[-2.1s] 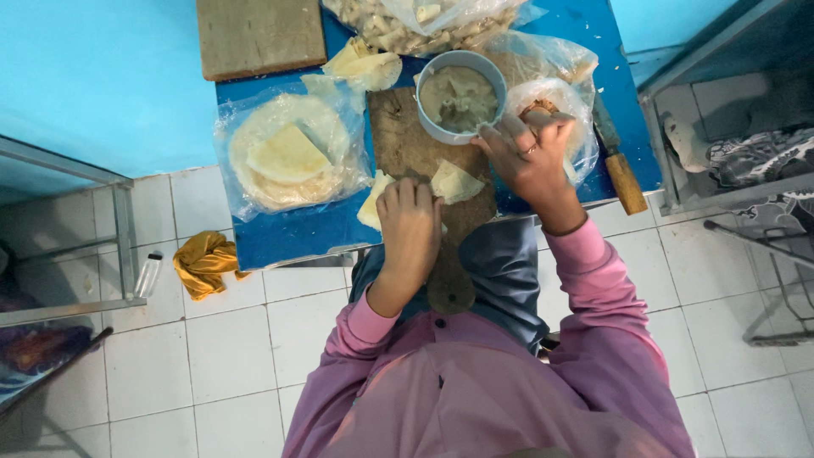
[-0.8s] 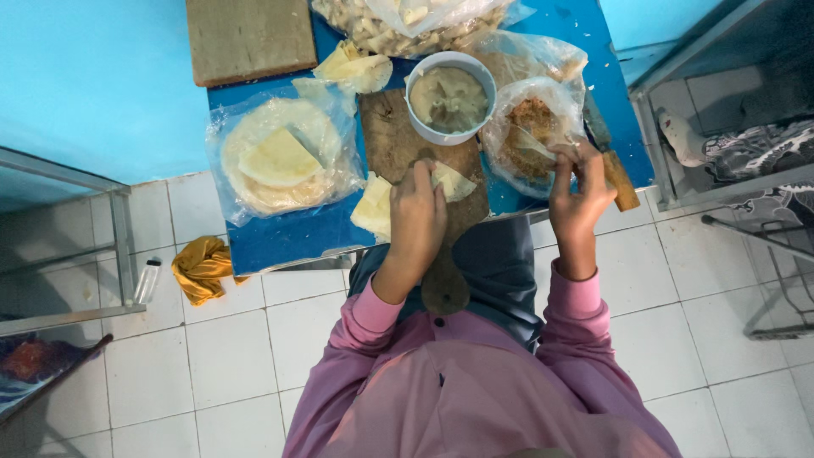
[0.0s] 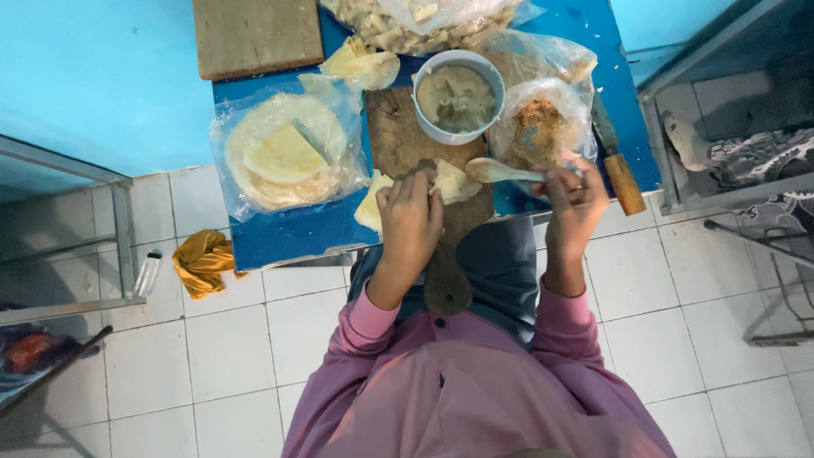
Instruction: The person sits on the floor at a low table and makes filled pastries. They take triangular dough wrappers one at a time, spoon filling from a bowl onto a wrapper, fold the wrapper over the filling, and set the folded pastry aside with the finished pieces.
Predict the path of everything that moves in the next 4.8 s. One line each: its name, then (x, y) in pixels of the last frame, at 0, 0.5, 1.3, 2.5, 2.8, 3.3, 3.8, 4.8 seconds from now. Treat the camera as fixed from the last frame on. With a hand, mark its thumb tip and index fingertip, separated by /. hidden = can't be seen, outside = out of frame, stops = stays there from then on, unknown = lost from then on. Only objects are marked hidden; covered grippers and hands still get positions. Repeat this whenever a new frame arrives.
pale plastic spoon: (501, 172) (468, 183) (517, 189) (497, 187) (533, 149) stops
left hand: (438, 192)/(434, 177) (435, 191)/(431, 180) (478, 210)/(467, 171) (424, 203)/(417, 195) (421, 205)/(415, 198) (438, 205)/(432, 198) (437, 209)/(442, 193) (442, 212)/(443, 201)
right hand: (551, 172)/(565, 152) (518, 203)/(529, 198) (551, 201)/(578, 186) (533, 211)/(545, 214) (539, 187)/(554, 174) (469, 204)/(484, 175) (467, 200)/(480, 165) (462, 212)/(455, 184)

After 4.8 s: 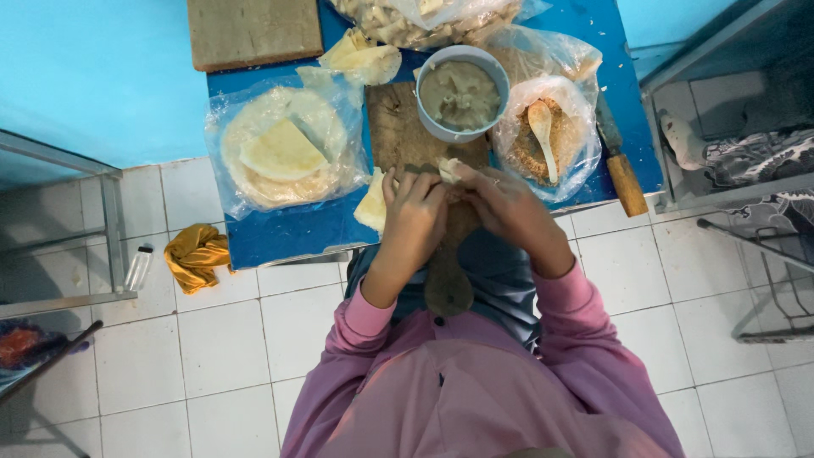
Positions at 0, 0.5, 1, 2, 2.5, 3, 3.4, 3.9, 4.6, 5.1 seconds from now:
triangular dough wrapper: hidden hidden hidden hidden hidden (411, 235) (401, 237) (393, 233) (446, 238) (463, 197)
small stack of triangular wrappers: (371, 205) (371, 205) (371, 205) (371, 205) (407, 228) (410, 260) (415, 292) stops
left hand: (445, 199)/(447, 188) (450, 192)/(449, 183) (449, 189)/(449, 182) (431, 181)/(432, 167) (392, 215)/(389, 200) (398, 218)/(396, 214) (393, 214)/(390, 211) (371, 197)/(371, 197) (444, 218)/(439, 191) (384, 202)/(387, 188)
right hand: (467, 200)/(461, 168) (469, 192)/(466, 148) (464, 185)/(460, 156) (468, 195)/(452, 158) (444, 188)/(439, 144) (534, 50)/(559, 8) (422, 229)/(408, 206) (410, 230)/(397, 207) (455, 214)/(460, 180) (507, 202)/(496, 173)

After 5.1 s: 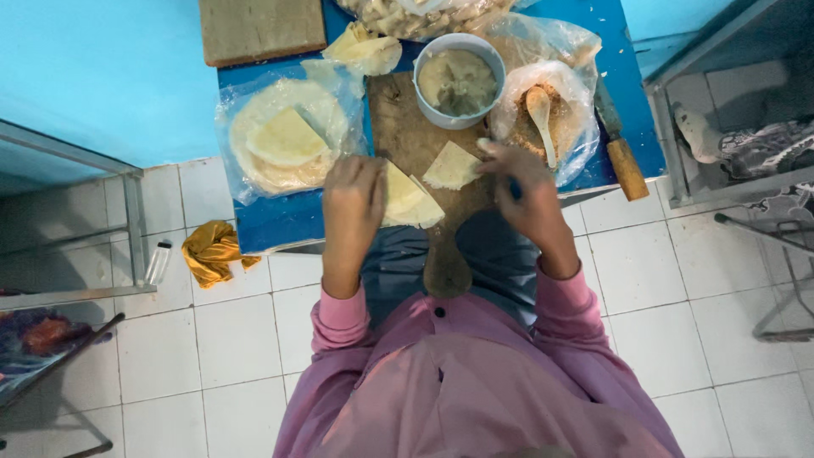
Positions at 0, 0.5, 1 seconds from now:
triangular dough wrapper: (404, 196) (404, 196) (436, 206)
left hand: (383, 177)/(385, 163) (369, 170)/(369, 163) (439, 186)/(437, 174)
right hand: (501, 176)/(488, 147) (505, 183)/(498, 157) (457, 199)/(464, 148)

